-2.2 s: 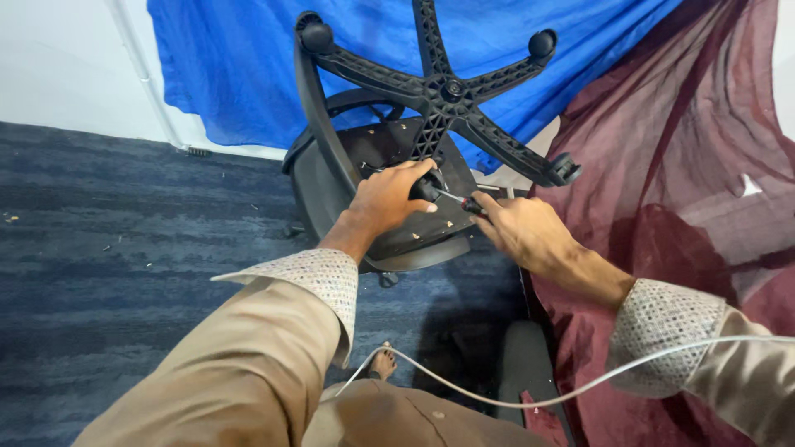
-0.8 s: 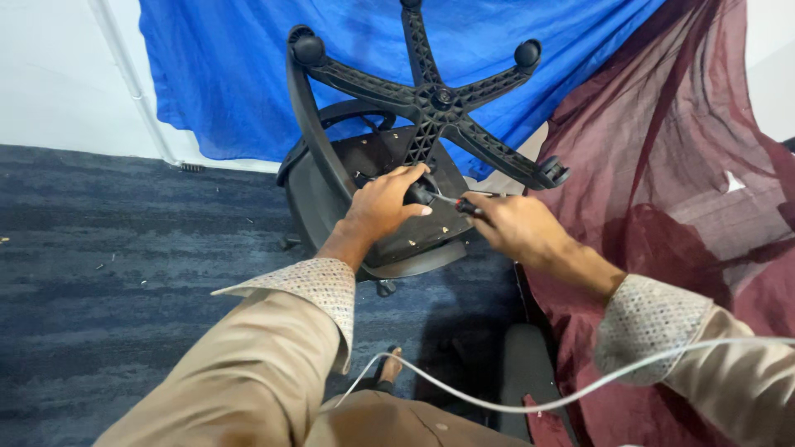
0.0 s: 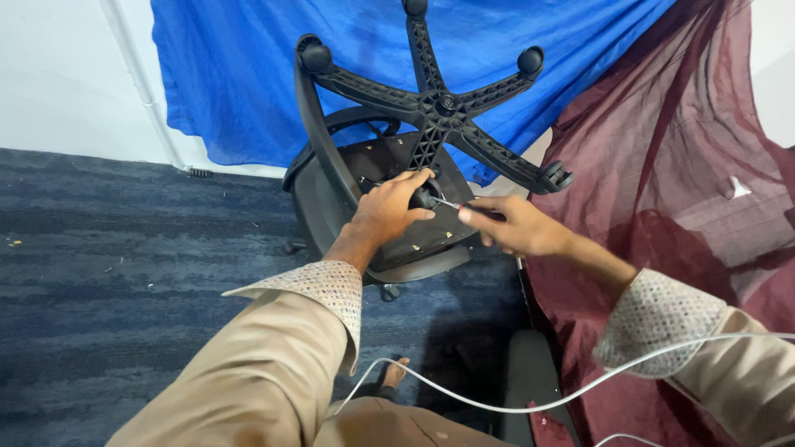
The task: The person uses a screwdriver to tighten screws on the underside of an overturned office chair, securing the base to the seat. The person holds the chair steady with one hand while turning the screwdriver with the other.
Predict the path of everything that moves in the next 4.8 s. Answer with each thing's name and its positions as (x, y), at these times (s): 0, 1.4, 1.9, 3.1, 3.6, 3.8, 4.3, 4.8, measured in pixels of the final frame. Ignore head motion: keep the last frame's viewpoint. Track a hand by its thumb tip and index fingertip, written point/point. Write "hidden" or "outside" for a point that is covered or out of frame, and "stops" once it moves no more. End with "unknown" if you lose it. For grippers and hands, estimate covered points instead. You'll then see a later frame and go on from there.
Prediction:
red and black screwdriver: (471, 211) (472, 208) (469, 208) (471, 229) (469, 208) stops
left hand: (430, 218)/(429, 172) (432, 216)/(429, 169) (430, 215)/(431, 167) (460, 226)/(451, 262) (422, 217)/(425, 172) stops
right hand: (466, 210)/(472, 212) (480, 195)/(471, 214) (475, 227)/(473, 205) (468, 216)/(454, 234) (477, 221)/(482, 209) (473, 209)/(475, 211) (472, 228)/(471, 212) (474, 222)/(473, 213)

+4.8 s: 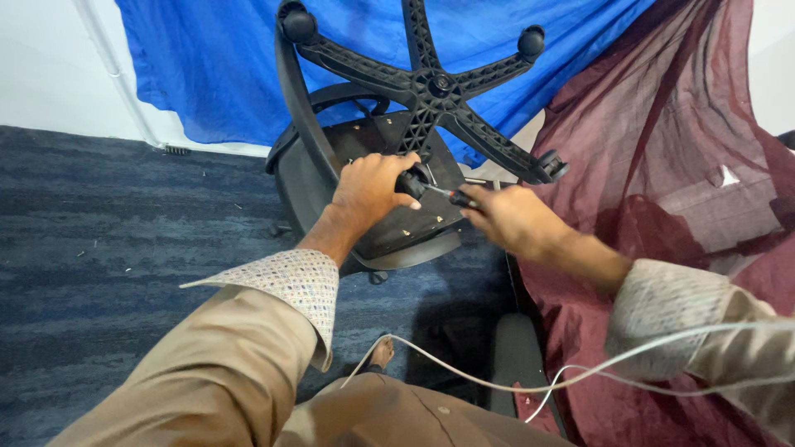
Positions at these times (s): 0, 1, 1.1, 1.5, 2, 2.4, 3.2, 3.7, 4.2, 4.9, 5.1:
left hand: (415, 208)/(413, 160) (413, 209)/(411, 163) (413, 208)/(412, 158) (412, 208)/(412, 157) (408, 209)/(410, 159) (410, 207)/(410, 156) (411, 207)/(408, 157) (410, 205)/(410, 155) (409, 206)/(410, 155) (410, 210)/(397, 155) (409, 208)/(397, 156)
right hand: (467, 213)/(466, 204) (466, 190)/(461, 222) (468, 194)/(452, 217) (455, 209)/(463, 196) (448, 214)/(450, 205) (454, 194)/(443, 209) (454, 196)/(441, 214) (455, 186)/(454, 215) (445, 209)/(450, 191) (445, 210)/(447, 194) (455, 193)/(443, 210)

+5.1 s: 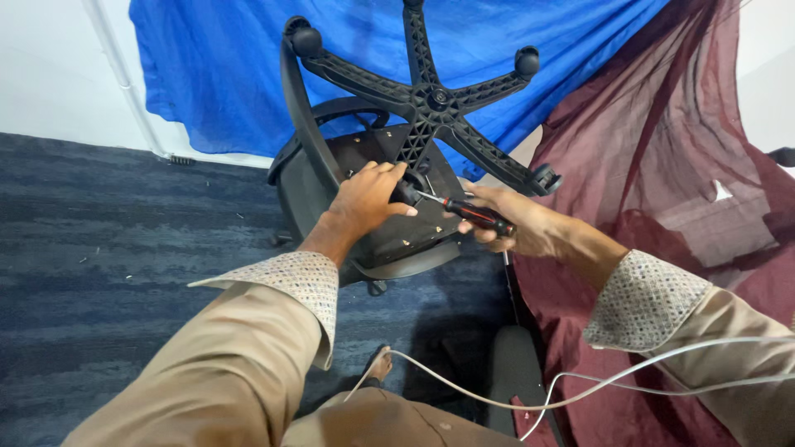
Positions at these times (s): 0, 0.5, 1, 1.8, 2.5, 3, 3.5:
red and black screwdriver: (462, 210) (456, 203) (457, 204) (464, 203) (472, 185) (459, 189) (460, 196)
left hand: (412, 214)/(401, 164) (412, 214)/(399, 163) (418, 207)/(400, 163) (417, 204)/(399, 163) (422, 168)/(400, 177) (437, 181)/(445, 190) (438, 181)/(439, 196)
right hand: (457, 200)/(445, 217) (450, 215)/(453, 202) (458, 219)/(455, 208) (481, 212)/(481, 201) (486, 187)/(493, 167) (486, 177)/(474, 187) (468, 210)/(463, 185)

